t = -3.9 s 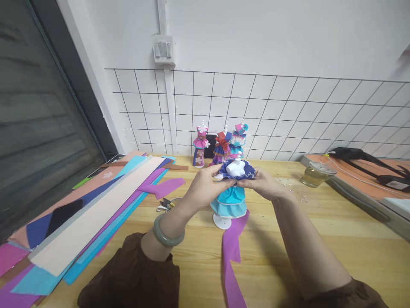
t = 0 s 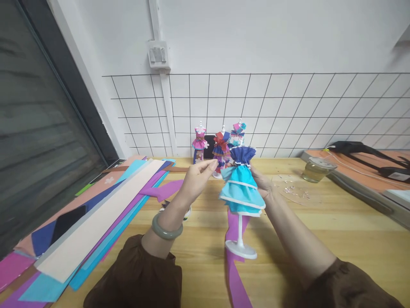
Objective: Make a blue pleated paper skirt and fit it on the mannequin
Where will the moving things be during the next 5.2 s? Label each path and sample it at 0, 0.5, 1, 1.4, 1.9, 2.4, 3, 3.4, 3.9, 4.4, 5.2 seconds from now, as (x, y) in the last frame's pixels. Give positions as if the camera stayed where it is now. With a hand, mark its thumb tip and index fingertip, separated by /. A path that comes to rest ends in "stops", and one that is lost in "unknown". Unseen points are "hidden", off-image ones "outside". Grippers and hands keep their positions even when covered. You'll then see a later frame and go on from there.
mannequin in turquoise tiered skirt and navy bodice: (242, 188) (238, 191) (229, 189) (225, 183) (222, 182) (226, 174) (230, 170) (228, 167) stops
left hand: (218, 163)/(221, 160) (230, 176)/(236, 169) (221, 172)/(226, 171) (208, 169)/(219, 164) (207, 177)/(219, 168) (208, 177)/(212, 171) (205, 174)/(213, 172) (204, 172)/(209, 170) (205, 176)/(210, 175) (211, 171)/(213, 171) unknown
right hand: (244, 162)/(229, 166) (243, 166)/(230, 168) (239, 169)/(226, 169) (234, 170)/(226, 168) (229, 169)/(224, 170) (234, 162)/(230, 161) (234, 161)/(231, 160) (230, 162)/(229, 158) (241, 171)/(243, 159) (250, 182)/(250, 173) (253, 143)/(239, 142)

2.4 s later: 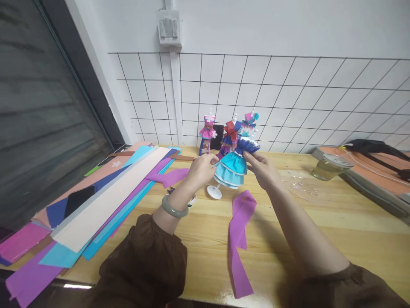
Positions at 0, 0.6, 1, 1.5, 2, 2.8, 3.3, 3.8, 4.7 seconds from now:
mannequin in turquoise tiered skirt and navy bodice: (234, 165) (239, 161) (237, 158) (237, 158) (237, 158) (237, 158) (238, 159) (236, 159) (256, 175)
right hand: (245, 153)/(239, 152) (245, 152)/(241, 151) (241, 152)/(238, 149) (251, 162)/(253, 151) (259, 175)/(259, 166) (268, 133)/(251, 133) (255, 137)/(243, 130) (241, 150)/(237, 144) (266, 149)/(242, 148)

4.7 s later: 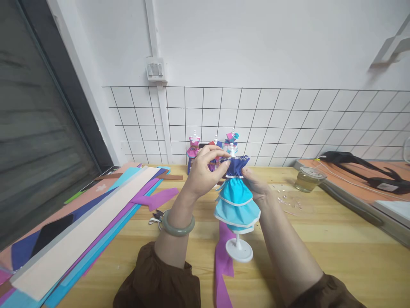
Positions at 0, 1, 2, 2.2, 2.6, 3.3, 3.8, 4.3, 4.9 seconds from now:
mannequin in turquoise tiered skirt and navy bodice: (236, 193) (233, 194) (238, 195) (235, 194) (231, 195) (227, 192) (224, 187) (223, 189) (222, 189)
left hand: (228, 162)/(232, 158) (225, 163)/(229, 157) (223, 163)/(230, 152) (227, 167)/(232, 154) (223, 163)/(229, 156) (217, 154)/(222, 144) (221, 163)/(228, 156) (216, 157)/(222, 154) (216, 161)/(222, 157)
right hand: (239, 169)/(222, 168) (237, 172)/(225, 174) (241, 167)/(224, 166) (239, 169)/(225, 167) (236, 169)/(224, 167) (231, 169)/(221, 170) (225, 167)/(222, 169) (222, 171)/(221, 175) (221, 171)/(218, 173)

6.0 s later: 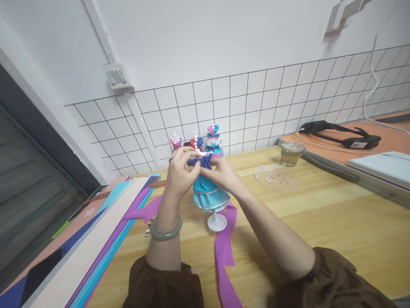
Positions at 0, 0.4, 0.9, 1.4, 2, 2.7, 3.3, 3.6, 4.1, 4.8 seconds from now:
mannequin in turquoise tiered skirt and navy bodice: (208, 186) (208, 186) (209, 185) (210, 186) (209, 185) (203, 178) (200, 178) (200, 178) (203, 180) (204, 181)
left hand: (198, 162)/(202, 157) (196, 161)/(201, 153) (198, 161)/(201, 156) (203, 164)/(205, 156) (196, 156)/(196, 151) (200, 167)/(203, 164) (196, 168)/(200, 171) (198, 168)/(202, 169) (202, 171)/(205, 170) (202, 168)/(205, 167)
right hand: (198, 169)/(207, 173) (198, 170)/(207, 175) (199, 168)/(202, 171) (200, 168)/(205, 173) (196, 169)/(204, 173) (200, 166)/(198, 165) (199, 165)/(198, 169) (202, 167)/(198, 170) (203, 167)/(201, 170) (204, 167)/(202, 171)

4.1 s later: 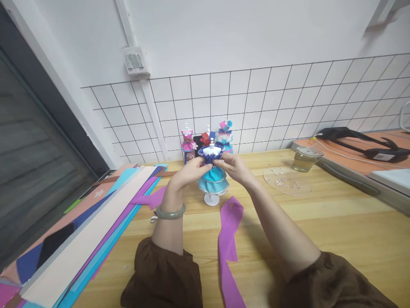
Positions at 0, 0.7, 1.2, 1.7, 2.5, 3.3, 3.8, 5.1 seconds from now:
mannequin in turquoise tiered skirt and navy bodice: (213, 175) (214, 175) (215, 176) (214, 181) (215, 182) (215, 182) (215, 182) (219, 185)
long folded purple paper strip: (227, 241) (227, 241) (227, 241) (227, 241) (233, 244) (253, 261) (263, 233) (262, 234)
left hand: (214, 165)/(215, 165) (214, 162)/(216, 161) (216, 165)/(218, 162) (213, 170)/(217, 166) (192, 193)/(190, 184) (178, 267)/(186, 276) (175, 267)/(186, 280) (209, 169)/(202, 156)
right hand: (214, 161)/(212, 164) (216, 161)/(213, 165) (215, 164)/(213, 166) (219, 174)/(213, 166) (240, 202)/(237, 204) (258, 220)/(253, 214) (263, 201)/(260, 196) (212, 170)/(214, 156)

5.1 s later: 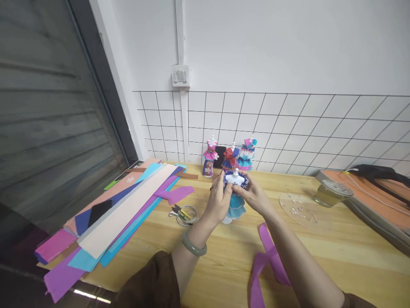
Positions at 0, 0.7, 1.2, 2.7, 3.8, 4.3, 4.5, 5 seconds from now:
left hand: (231, 185)/(225, 171) (234, 183)/(231, 171) (237, 184)/(236, 174) (237, 179)/(234, 168) (240, 194)/(239, 186) (237, 191)/(239, 185) stops
right hand: (233, 186)/(235, 173) (236, 182)/(236, 173) (240, 183)/(239, 176) (240, 179)/(238, 172) (247, 193)/(239, 185) (245, 192)/(238, 183) (246, 191)/(237, 184) (243, 190)/(237, 188)

